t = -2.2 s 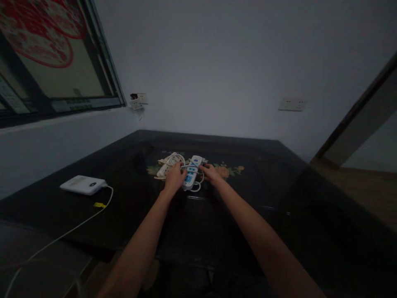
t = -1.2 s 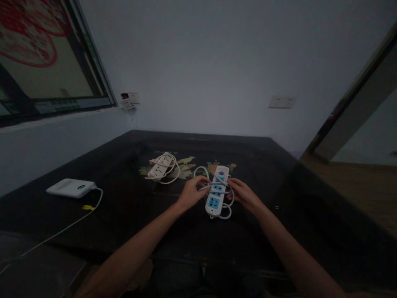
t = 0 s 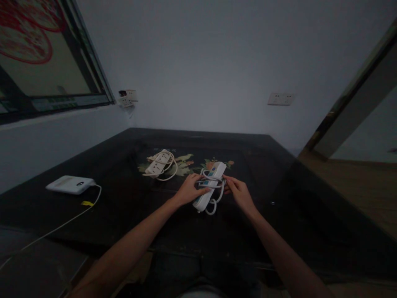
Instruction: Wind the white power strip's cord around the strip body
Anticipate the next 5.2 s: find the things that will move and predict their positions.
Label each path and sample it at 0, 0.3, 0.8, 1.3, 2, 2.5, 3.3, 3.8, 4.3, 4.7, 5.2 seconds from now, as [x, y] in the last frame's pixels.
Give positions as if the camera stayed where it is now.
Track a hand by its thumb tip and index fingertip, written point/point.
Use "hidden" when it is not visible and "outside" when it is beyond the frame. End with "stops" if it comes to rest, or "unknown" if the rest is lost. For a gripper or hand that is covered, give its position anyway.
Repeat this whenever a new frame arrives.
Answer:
white power strip with blue sockets and cord: [210, 186] [209, 187] [208, 187] [206, 184] [203, 180] [201, 178] [208, 185] [207, 188] [208, 188] [209, 189] [214, 192]
left hand: [210, 189]/[207, 179] [210, 192]/[207, 179] [206, 190]/[207, 178] [204, 186]/[205, 175] [201, 180]/[203, 173] [199, 176]/[201, 170] [206, 186]/[206, 179] [205, 176]/[203, 179] [213, 186]/[205, 191] [209, 177]/[203, 185] [207, 175]/[204, 183]
right hand: [225, 179]/[220, 177] [223, 181]/[218, 177] [233, 179]/[230, 175] [229, 192]/[224, 185] [228, 188]/[225, 178] [218, 191]/[220, 169] [218, 189]/[220, 178] [219, 189]/[222, 185] [225, 191]/[220, 193] [224, 189]/[224, 191] [223, 196]/[226, 168]

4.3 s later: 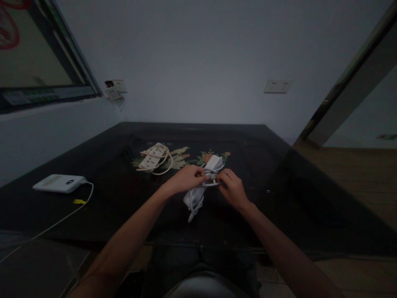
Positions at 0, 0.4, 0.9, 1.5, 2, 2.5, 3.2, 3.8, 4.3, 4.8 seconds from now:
white power strip with blue sockets and cord: [203, 180] [205, 181] [209, 184] [208, 183] [245, 152] [247, 152] [233, 173] [230, 172] [221, 180] [213, 188]
left hand: [209, 178]/[200, 183] [204, 169]/[198, 178] [202, 167]/[199, 175] [184, 153]/[186, 158] [182, 153]/[187, 157] [210, 194]/[216, 188] [198, 192]/[211, 186] [200, 170]/[198, 164] [186, 160]/[186, 159] [181, 158]/[180, 160]
right hand: [221, 182]/[216, 184] [220, 180]/[220, 182] [219, 187]/[222, 159] [221, 181]/[218, 174] [243, 162]/[249, 159] [242, 162]/[248, 157] [242, 166]/[240, 158] [242, 166]/[238, 158] [233, 172]/[229, 164] [224, 180]/[218, 173]

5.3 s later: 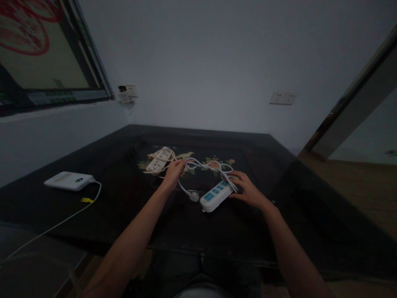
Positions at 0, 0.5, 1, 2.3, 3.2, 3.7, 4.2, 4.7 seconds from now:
white power strip with blue sockets and cord: [218, 195] [220, 196] [226, 195] stops
left hand: [188, 160]/[187, 166] [194, 163]/[190, 167] [199, 166]/[198, 172] [202, 169]/[202, 173] [199, 168]/[202, 166] [199, 167]/[199, 167] [201, 170]/[198, 165] [202, 169]/[202, 165]
right hand: [229, 196]/[225, 180] [233, 196]/[230, 184] [227, 173]/[224, 172] [225, 183]/[224, 181] [222, 172]/[219, 174] [221, 178]/[219, 180] [210, 178]/[209, 176] [213, 175]/[211, 175]

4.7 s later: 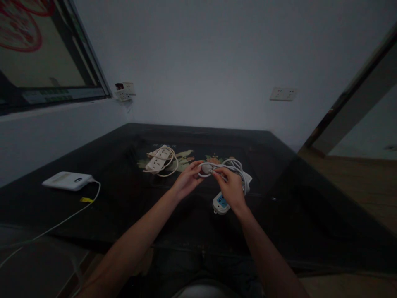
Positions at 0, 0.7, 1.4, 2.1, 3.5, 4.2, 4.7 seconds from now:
white power strip with blue sockets and cord: [230, 195] [234, 194] [237, 196] [238, 195] [237, 196] [236, 198] [236, 199]
left hand: [202, 167]/[202, 163] [207, 173]/[207, 168] [210, 173]/[214, 179] [218, 188]/[218, 178] [189, 185]/[190, 181] [161, 164]/[163, 163] [170, 171]/[173, 170]
right hand: [214, 172]/[211, 173] [258, 158]/[260, 152] [244, 185]/[243, 183] [218, 223]/[203, 218] [230, 199]/[236, 184] [231, 208]/[226, 201] [232, 223]/[226, 215]

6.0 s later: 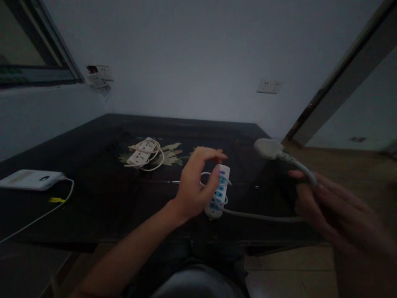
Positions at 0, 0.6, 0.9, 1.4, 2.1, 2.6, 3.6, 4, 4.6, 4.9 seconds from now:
left hand: [218, 171]/[226, 161] [221, 194]/[213, 172] [216, 191]/[213, 176] [216, 187]/[217, 178] [217, 186]/[215, 176] [211, 177]/[211, 178] [210, 172]/[209, 174] [209, 174]/[211, 174] [197, 163]/[199, 161] [177, 146]/[178, 147]

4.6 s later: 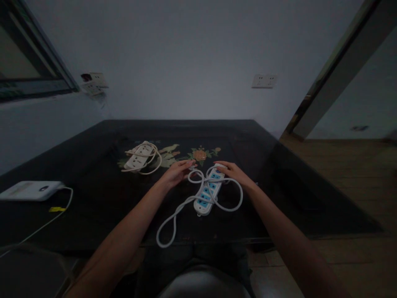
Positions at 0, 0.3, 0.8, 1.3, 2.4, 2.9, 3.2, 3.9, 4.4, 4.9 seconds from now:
white power strip with blue sockets and cord: [210, 190] [218, 187] [225, 183] [235, 184] [226, 176] [226, 172] [224, 174] [220, 177] stops
left hand: [193, 164]/[195, 162] [172, 149]/[172, 149] [139, 129]/[140, 132] [90, 124]/[92, 124] [188, 144]/[187, 144] [211, 163]/[211, 165] [222, 165]/[222, 164] [217, 163]/[214, 164] [216, 163]/[209, 156] [214, 157]/[216, 150]
right hand: [216, 168]/[213, 164] [222, 165]/[217, 161] [230, 162]/[224, 157] [237, 160]/[231, 155] [235, 153]/[229, 152] [238, 149]/[233, 146] [234, 150]/[232, 146] [232, 152]/[230, 150] stops

